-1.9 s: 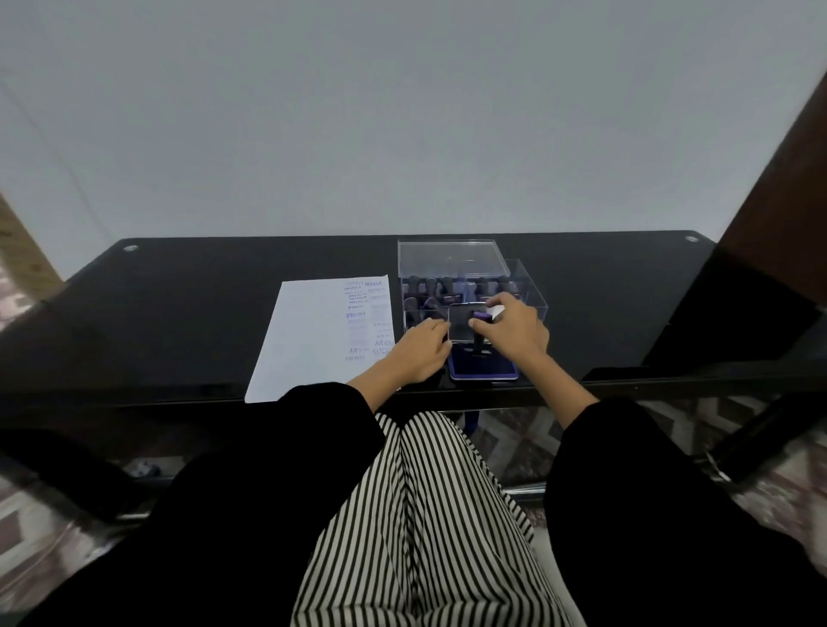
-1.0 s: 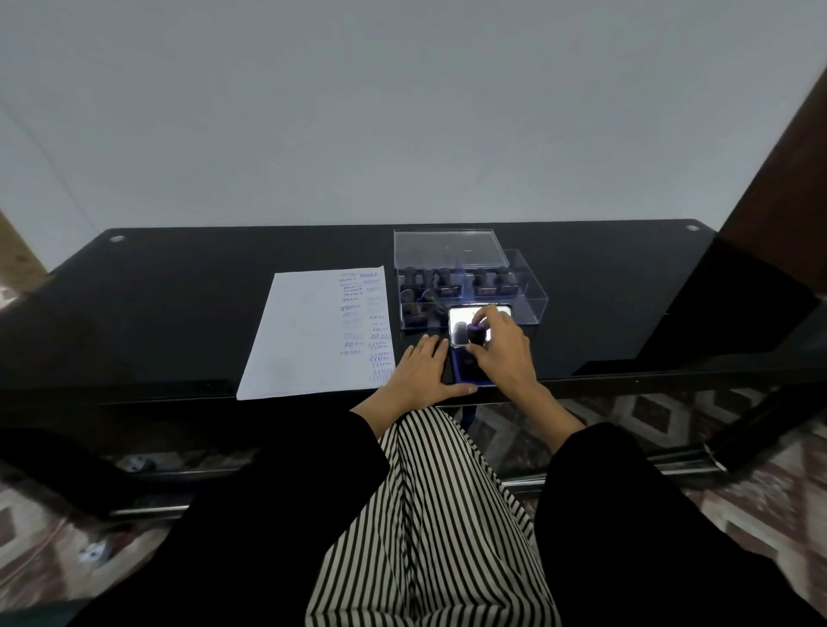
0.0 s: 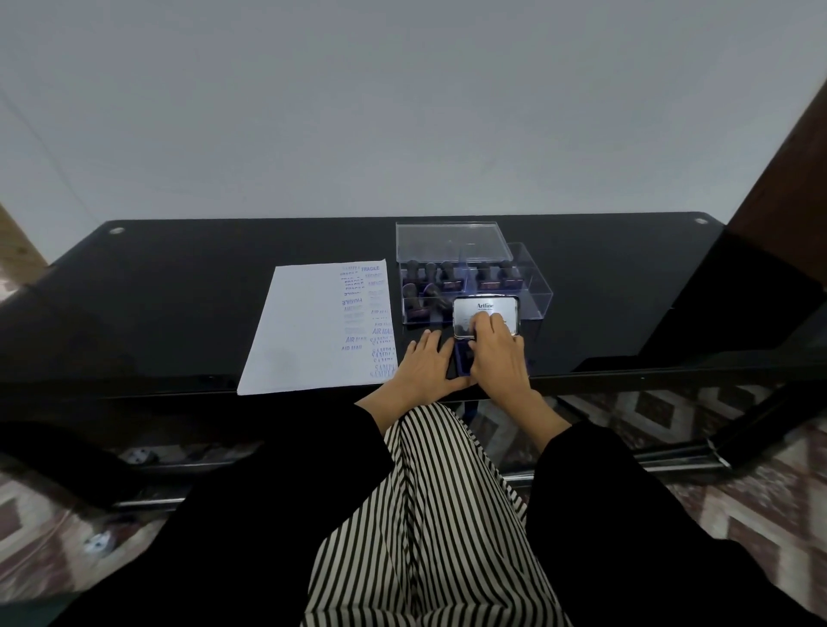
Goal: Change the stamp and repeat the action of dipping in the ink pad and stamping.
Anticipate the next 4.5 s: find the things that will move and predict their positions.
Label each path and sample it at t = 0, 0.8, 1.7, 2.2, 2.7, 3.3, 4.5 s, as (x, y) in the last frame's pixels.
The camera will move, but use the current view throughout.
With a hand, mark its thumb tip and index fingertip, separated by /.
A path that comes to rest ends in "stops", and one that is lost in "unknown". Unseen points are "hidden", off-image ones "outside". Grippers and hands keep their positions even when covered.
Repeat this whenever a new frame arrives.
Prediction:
small black rubber stamp with purple top: (476, 343) (475, 344) (474, 342) (406, 317) (355, 335) (349, 344) (350, 347)
left hand: (472, 376)/(450, 337) (471, 375)/(450, 335) (472, 378)/(450, 337) (350, 321)/(350, 305) (326, 331)/(323, 311) stops
right hand: (476, 345)/(471, 326) (478, 339)/(472, 327) (476, 341)/(472, 326) (397, 321)/(401, 308) (345, 331)/(350, 321) (346, 344)/(346, 340) (350, 347)/(345, 347)

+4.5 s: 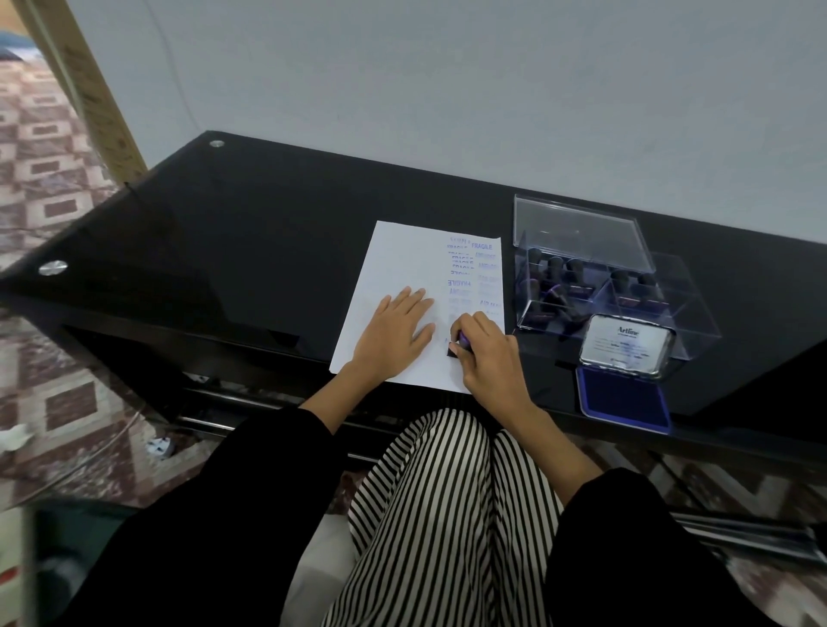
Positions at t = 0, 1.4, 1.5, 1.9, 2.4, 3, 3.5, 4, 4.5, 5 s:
small black rubber stamp with purple top: (460, 344) (674, 299) (662, 278) (600, 279) (588, 290) hidden hidden hidden hidden (591, 300)
wide black rubber stamp with purple top: hidden hidden hidden hidden hidden hidden (585, 279) (580, 282) (634, 282) (651, 387)
left hand: (430, 320)/(429, 293) (586, 317)/(595, 303) (588, 298)/(596, 286) (574, 288)/(578, 280) (550, 276)/(565, 265) (548, 273)/(562, 266) (554, 267)/(562, 252) (554, 270)/(562, 253) (577, 282)/(591, 270) (554, 391)/(564, 364)
right hand: (459, 343)/(455, 343) (645, 300)/(659, 288) (636, 275)/(644, 264) (587, 284)/(594, 263) (577, 296)/(590, 275) (558, 284)/(576, 273) (575, 259)/(590, 256) (570, 271)/(585, 264) (625, 268)/(635, 254) (633, 379)/(648, 371)

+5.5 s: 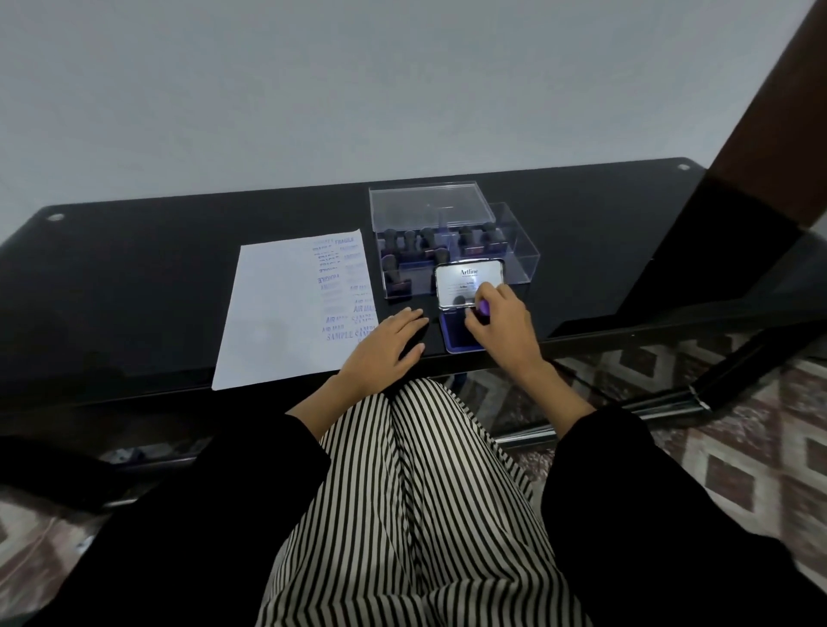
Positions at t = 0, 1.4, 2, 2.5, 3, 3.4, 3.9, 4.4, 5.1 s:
wide black rubber stamp with purple top: (482, 317) (477, 304) (480, 307) (478, 299) (364, 304) (336, 317) (335, 328) stops
left hand: (422, 342)/(425, 313) (423, 341)/(426, 311) (422, 340)/(425, 310) (418, 338)/(423, 310) (302, 301)/(306, 283) (309, 316)/(308, 291) stops
right hand: (470, 311)/(480, 310) (473, 292)/(481, 295) (473, 299)/(481, 305) (469, 293)/(477, 297) (355, 283)/(366, 293) (321, 298)/(337, 310) (322, 307)/(338, 318) (330, 314)/(338, 323) (332, 318)/(339, 327)

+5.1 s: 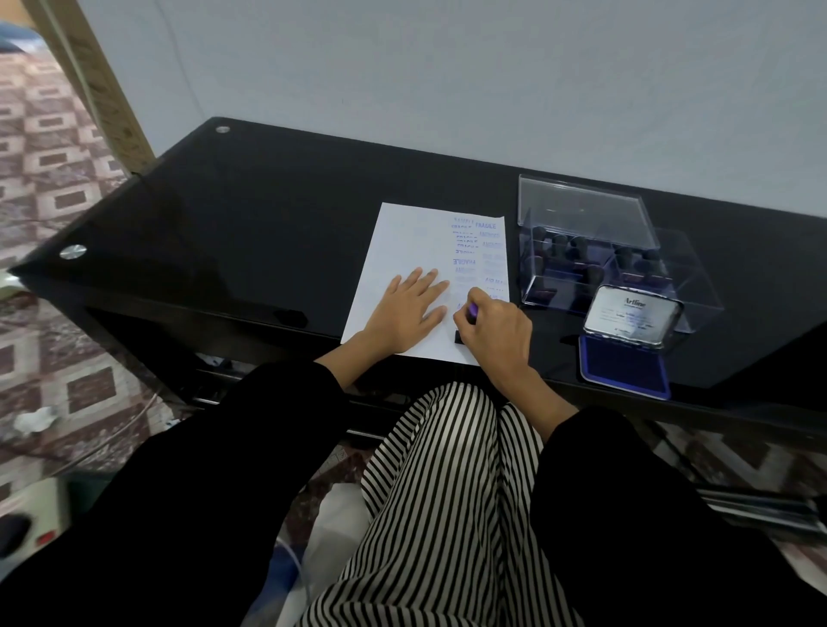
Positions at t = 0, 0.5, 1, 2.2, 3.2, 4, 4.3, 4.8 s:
wide black rubber stamp with purple top: (469, 322) (470, 321) (551, 274) (646, 339) (634, 344) stops
left hand: (441, 305)/(444, 276) (442, 305)/(445, 276) (466, 273)/(469, 253) (590, 358)/(592, 309) (595, 377)/(583, 321) stops
right hand: (468, 308)/(475, 320) (467, 304)/(475, 315) (540, 245)/(557, 269) (641, 320)/(643, 337) (633, 323)/(633, 337) (633, 320)/(631, 333) (634, 328)/(632, 343) (633, 327)/(630, 344)

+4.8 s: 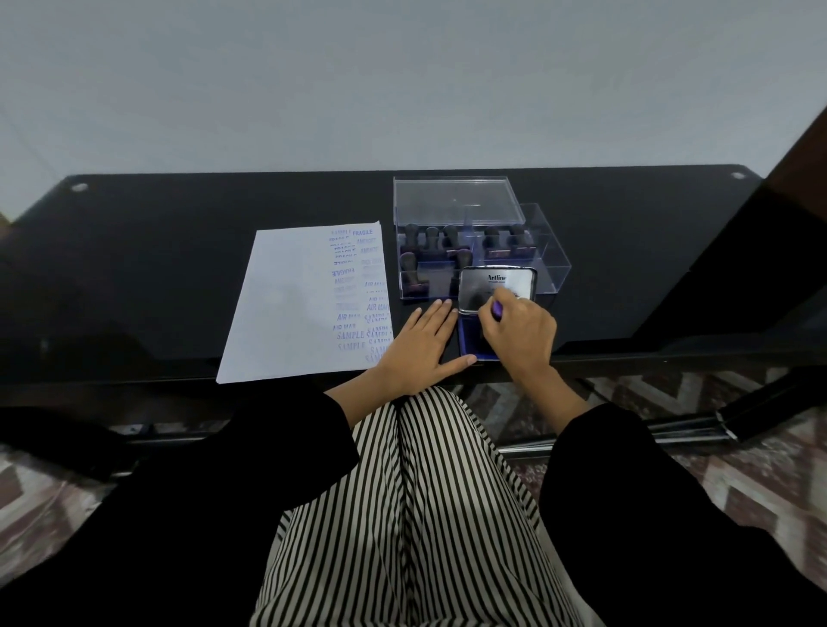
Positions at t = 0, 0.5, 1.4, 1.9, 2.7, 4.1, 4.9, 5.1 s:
wide black rubber stamp with purple top: (496, 318) (495, 307) (347, 333) (338, 339) (337, 342) (388, 308) (500, 303) (495, 306)
left hand: (471, 355)/(455, 305) (469, 350)/(453, 301) (320, 324)/(315, 294) (320, 324)/(317, 294) (319, 323)/(316, 294) (321, 320)/(317, 293) (430, 323)/(429, 301) (464, 347)/(450, 302)
right hand: (493, 300)/(496, 316) (491, 290)/(497, 302) (329, 304)/(353, 327) (327, 315)/(342, 334) (322, 316)/(343, 333) (383, 281)/(392, 302) (490, 281)/(498, 297) (485, 286)/(496, 301)

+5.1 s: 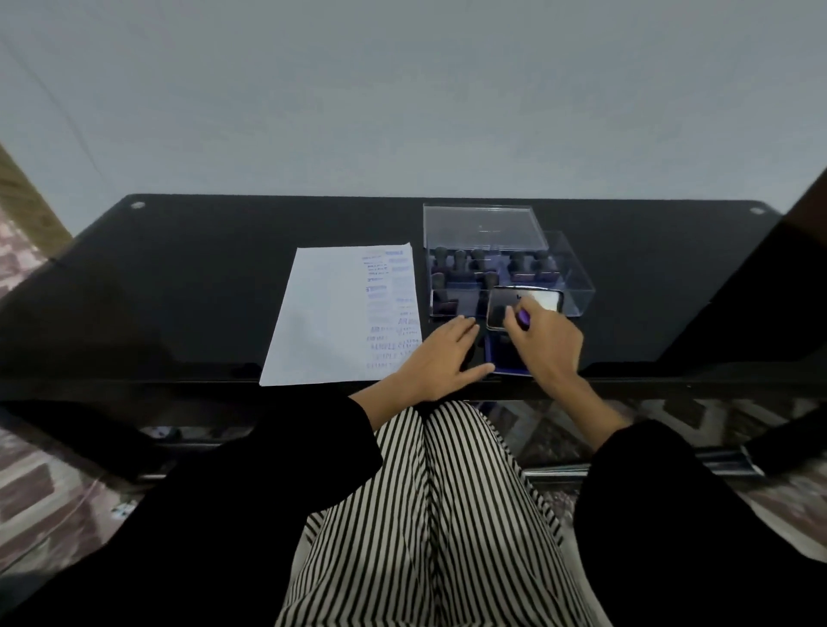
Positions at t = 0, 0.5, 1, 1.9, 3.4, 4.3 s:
wide black rubber stamp with purple top: (522, 324) (510, 333) (508, 335) (513, 318) (350, 223) (349, 238)
left hand: (491, 362)/(478, 320) (497, 370)/(480, 325) (495, 369)/(481, 324) (482, 354)/(472, 310) (353, 274)/(335, 260) (356, 273)/(336, 249)
right hand: (513, 305)/(522, 320) (504, 313)/(511, 327) (503, 322)/(510, 333) (506, 298)/(512, 312) (340, 199)/(349, 217) (340, 217)/(346, 229)

